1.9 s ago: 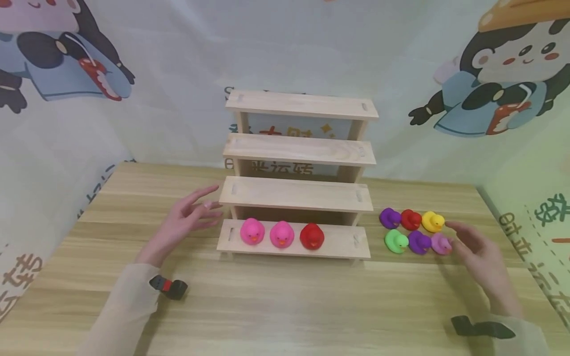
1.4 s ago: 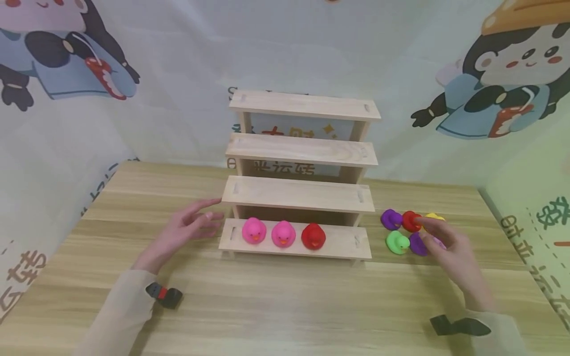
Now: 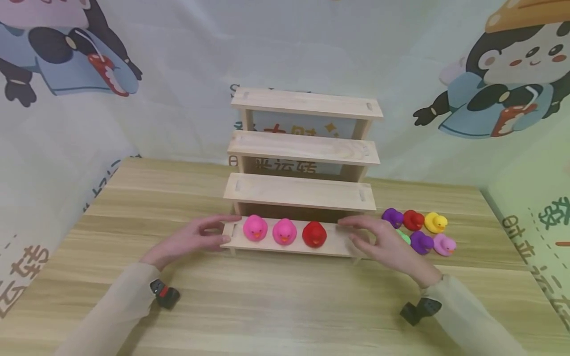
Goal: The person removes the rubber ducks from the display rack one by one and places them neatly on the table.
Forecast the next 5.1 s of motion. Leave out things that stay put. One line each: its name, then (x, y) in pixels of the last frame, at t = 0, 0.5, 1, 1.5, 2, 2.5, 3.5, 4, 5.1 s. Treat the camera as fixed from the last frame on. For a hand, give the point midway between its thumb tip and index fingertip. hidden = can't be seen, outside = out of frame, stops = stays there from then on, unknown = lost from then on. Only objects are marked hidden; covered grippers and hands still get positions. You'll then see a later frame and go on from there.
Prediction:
red rubber duck: (314, 234) (314, 234) (314, 235) (320, 239) (330, 236) (348, 237) (375, 245) (389, 250) (406, 267)
right hand: (333, 227) (310, 228) (301, 230) (306, 233) (318, 231) (333, 234) (362, 243) (375, 245) (389, 260)

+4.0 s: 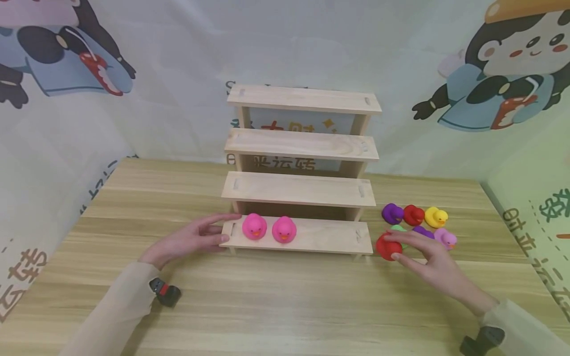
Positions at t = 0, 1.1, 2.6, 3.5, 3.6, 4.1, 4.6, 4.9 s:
red rubber duck: (389, 246) (406, 263) stops
right hand: (375, 242) (390, 256) (397, 234) (354, 221) (348, 221) (322, 220) (303, 222) (291, 223)

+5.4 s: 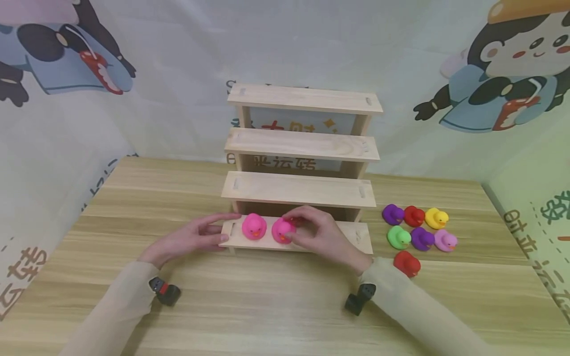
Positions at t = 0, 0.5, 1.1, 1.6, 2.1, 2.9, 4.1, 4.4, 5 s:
hot pink rubber duck: (284, 230) (284, 232) (291, 230) (303, 231) (316, 231) (340, 234) (393, 240) (409, 242) (440, 245)
right hand: (278, 225) (276, 226) (284, 225) (297, 225) (309, 225) (334, 228) (383, 236) (399, 237) (427, 241)

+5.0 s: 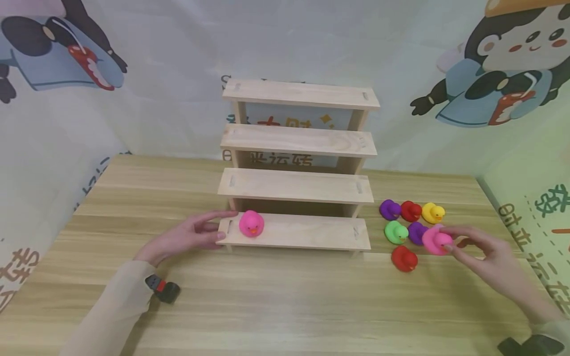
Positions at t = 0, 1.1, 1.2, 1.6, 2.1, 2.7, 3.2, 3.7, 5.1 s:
hot pink rubber duck: (437, 240) (432, 259) stops
right hand: (424, 236) (420, 252) (420, 253) (419, 253) (423, 240) (394, 226) (371, 222) (348, 220) (291, 220)

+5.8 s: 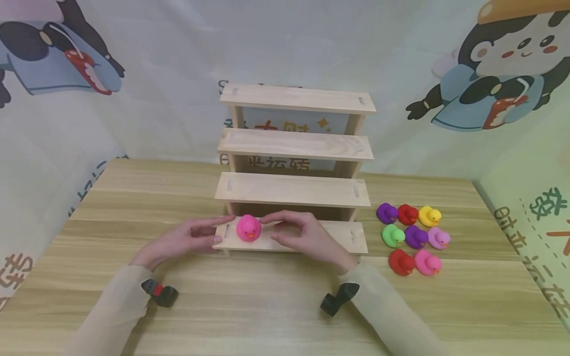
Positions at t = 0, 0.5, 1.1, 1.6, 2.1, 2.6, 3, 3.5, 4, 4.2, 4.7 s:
hot pink rubber duck: (248, 228) (249, 229) (252, 230) (260, 229) (273, 228) (285, 233) (297, 234) (312, 236) (331, 235) (336, 236) (355, 238)
right hand: (262, 226) (247, 224) (248, 225) (256, 222) (269, 221) (280, 225) (291, 227) (306, 228) (324, 228) (330, 228) (348, 229)

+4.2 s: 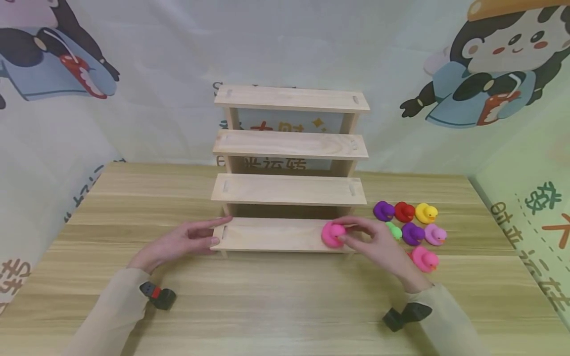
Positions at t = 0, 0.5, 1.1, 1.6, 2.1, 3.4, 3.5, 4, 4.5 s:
hot pink rubber duck: (333, 234) (352, 236) (372, 235) (395, 235) (416, 234) (450, 250) (451, 252) (451, 259) (451, 259)
left hand: (224, 226) (223, 226) (223, 226) (224, 225) (224, 226) (224, 226) (223, 226) (220, 227) (197, 216)
right hand: (326, 227) (344, 228) (364, 227) (385, 228) (406, 227) (437, 242) (437, 243) stops

